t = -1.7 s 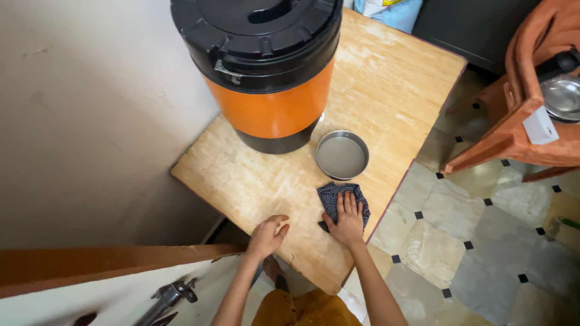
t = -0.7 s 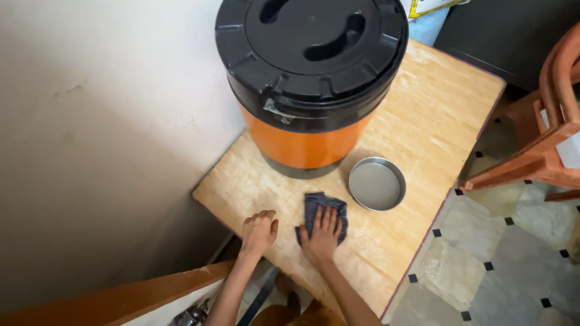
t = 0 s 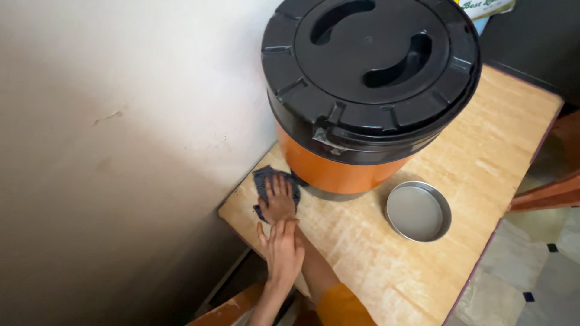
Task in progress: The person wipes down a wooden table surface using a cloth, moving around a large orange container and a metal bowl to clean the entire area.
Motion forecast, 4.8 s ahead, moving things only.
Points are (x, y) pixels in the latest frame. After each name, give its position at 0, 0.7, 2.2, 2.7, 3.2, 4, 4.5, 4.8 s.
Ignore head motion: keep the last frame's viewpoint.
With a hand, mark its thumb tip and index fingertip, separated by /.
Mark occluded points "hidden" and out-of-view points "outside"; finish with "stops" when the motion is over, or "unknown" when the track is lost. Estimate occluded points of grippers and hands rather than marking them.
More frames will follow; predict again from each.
dark patterned cloth: (275, 191) (308, 247) (391, 317) (422, 273) (451, 241) (419, 199) (399, 278) (425, 228)
round straight-sided metal bowl: (418, 211) (418, 211) (418, 211) (418, 211) (403, 208) (382, 256) (366, 255) (374, 239)
left hand: (293, 240)/(295, 221) (298, 250)/(303, 234) (400, 295)/(396, 281) (383, 253)/(378, 244) (381, 225)/(380, 227) (352, 278)/(353, 277) (341, 283)/(341, 282) (350, 267)/(351, 265)
right hand: (259, 197)/(268, 178) (298, 272)/(293, 245) outside/(378, 319) (411, 294)/(408, 265) (428, 246)/(439, 224) (403, 206)/(409, 186) (393, 299)/(379, 280) (429, 250)/(416, 232)

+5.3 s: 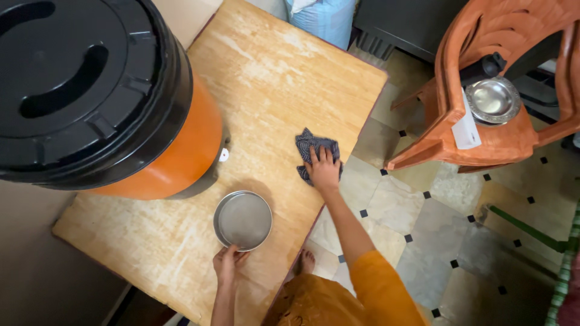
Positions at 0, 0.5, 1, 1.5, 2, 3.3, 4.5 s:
dark patterned cloth: (318, 156) (304, 212) (297, 241) (276, 231) (261, 225) (256, 231) (246, 234)
round straight-sided metal bowl: (243, 221) (244, 212) (244, 212) (244, 212) (244, 212) (256, 236) (252, 249)
left hand: (235, 246)/(239, 245) (266, 254)/(267, 247) (278, 271)/(267, 251) (247, 241)/(248, 239) (231, 228)/(232, 222) (254, 261)/(231, 249) (220, 235)/(221, 227)
right hand: (304, 165)/(310, 147) (294, 226)/(301, 210) (298, 226)/(295, 227) (302, 196)/(285, 210) (279, 214)/(272, 211) (253, 237)/(256, 239) (265, 230)/(261, 222)

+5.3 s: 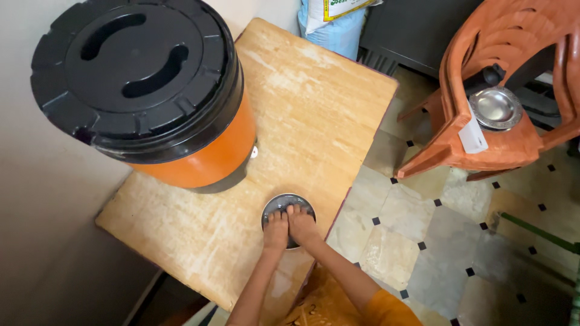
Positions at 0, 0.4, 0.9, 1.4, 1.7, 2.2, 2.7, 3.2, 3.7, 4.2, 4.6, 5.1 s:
left hand: (284, 225)/(284, 218) (282, 222)/(286, 217) (282, 205)/(280, 195) (278, 210)/(277, 200) (284, 229)/(274, 205) (296, 232)/(279, 200) (281, 216)/(279, 213) (277, 207)/(280, 209) (274, 213)/(271, 209) (280, 215)/(283, 203) (281, 222)/(282, 223) (272, 209)/(275, 198)
right hand: (292, 218)/(293, 211) (295, 217)/(295, 209) (292, 218)/(291, 197) (287, 213)/(282, 201) (289, 219)/(284, 209) (289, 216)/(284, 207) (289, 206)/(298, 203) (290, 206)/(294, 204) (300, 207)/(300, 197) (296, 217)/(289, 205) (292, 216)/(291, 209) (297, 210)/(287, 200)

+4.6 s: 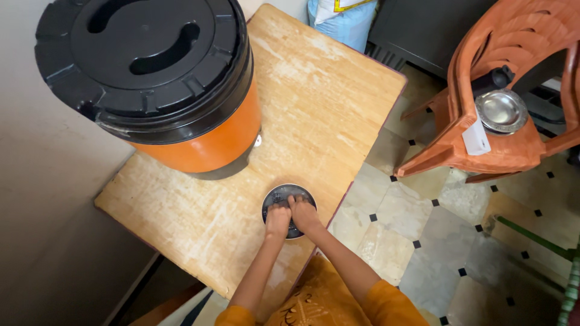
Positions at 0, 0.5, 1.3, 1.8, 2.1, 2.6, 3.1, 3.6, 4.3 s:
dark patterned cloth: (288, 210) (288, 204) (286, 196) (282, 211) (283, 214) (287, 209) (288, 214) (285, 209) (285, 197)
left hand: (283, 214)/(284, 214) (275, 200)/(278, 190) (284, 196)/(281, 178) (275, 218)/(276, 200) (275, 222)/(275, 207) (280, 215)/(280, 209) (280, 216)/(281, 216) (298, 224)/(277, 190) (296, 203)/(283, 183)
right hand: (294, 208)/(293, 201) (300, 202)/(290, 192) (285, 201)/(280, 188) (288, 208)/(285, 201) (285, 208)/(284, 203) (292, 206)/(290, 194) (289, 209)/(287, 199) (292, 208)/(283, 197) (300, 202)/(281, 190)

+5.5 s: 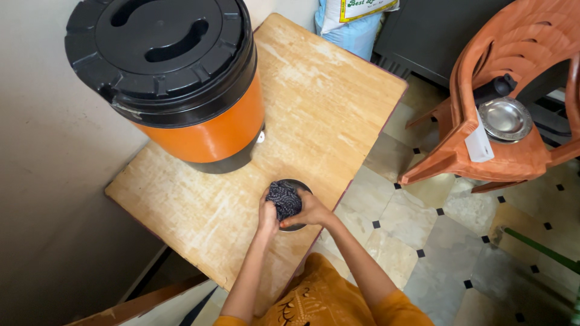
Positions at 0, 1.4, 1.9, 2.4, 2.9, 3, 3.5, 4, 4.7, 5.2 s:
left hand: (276, 197)/(278, 183) (273, 180)/(279, 187) (277, 187)/(273, 177) (281, 203)/(282, 197) (260, 183)/(268, 187) (270, 180)/(274, 172) (304, 191)/(292, 192) (286, 191)/(279, 181) (295, 188)/(303, 183) (294, 198)/(291, 191)
right hand: (283, 226)/(288, 190) (284, 215)/(285, 210) (288, 213)/(287, 212) (286, 195)/(283, 194) (288, 205)/(287, 207) (289, 207)/(287, 210) (283, 215)/(284, 211) (278, 213)/(280, 205) (287, 215)/(286, 203) (287, 205)/(284, 211)

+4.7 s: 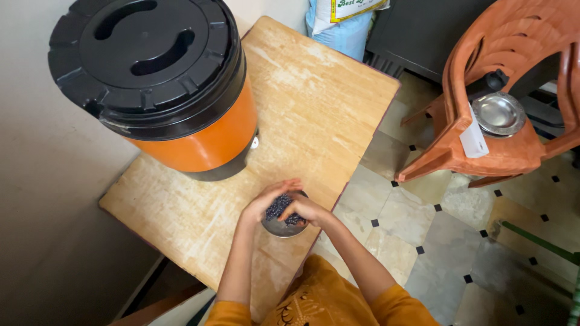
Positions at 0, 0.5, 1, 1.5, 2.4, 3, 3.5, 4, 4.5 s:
dark patterned cloth: (284, 208) (283, 204) (280, 205) (280, 204) (279, 209) (278, 210) (280, 192) (284, 190) (289, 185)
left hand: (290, 188)/(298, 183) (290, 198)/(287, 191) (290, 186)/(282, 191) (280, 184)/(278, 186) (281, 192)/(276, 188) (280, 197)/(275, 192) (276, 187)/(266, 180) (268, 182)/(267, 181) (283, 175)/(284, 169)
right hand: (283, 215)/(282, 204) (283, 205)/(280, 212) (273, 216)/(274, 210) (269, 212)/(275, 211) (267, 220)/(275, 217) (270, 224)/(278, 219) (278, 210)/(286, 190) (296, 195)/(294, 182) (301, 179)/(293, 178)

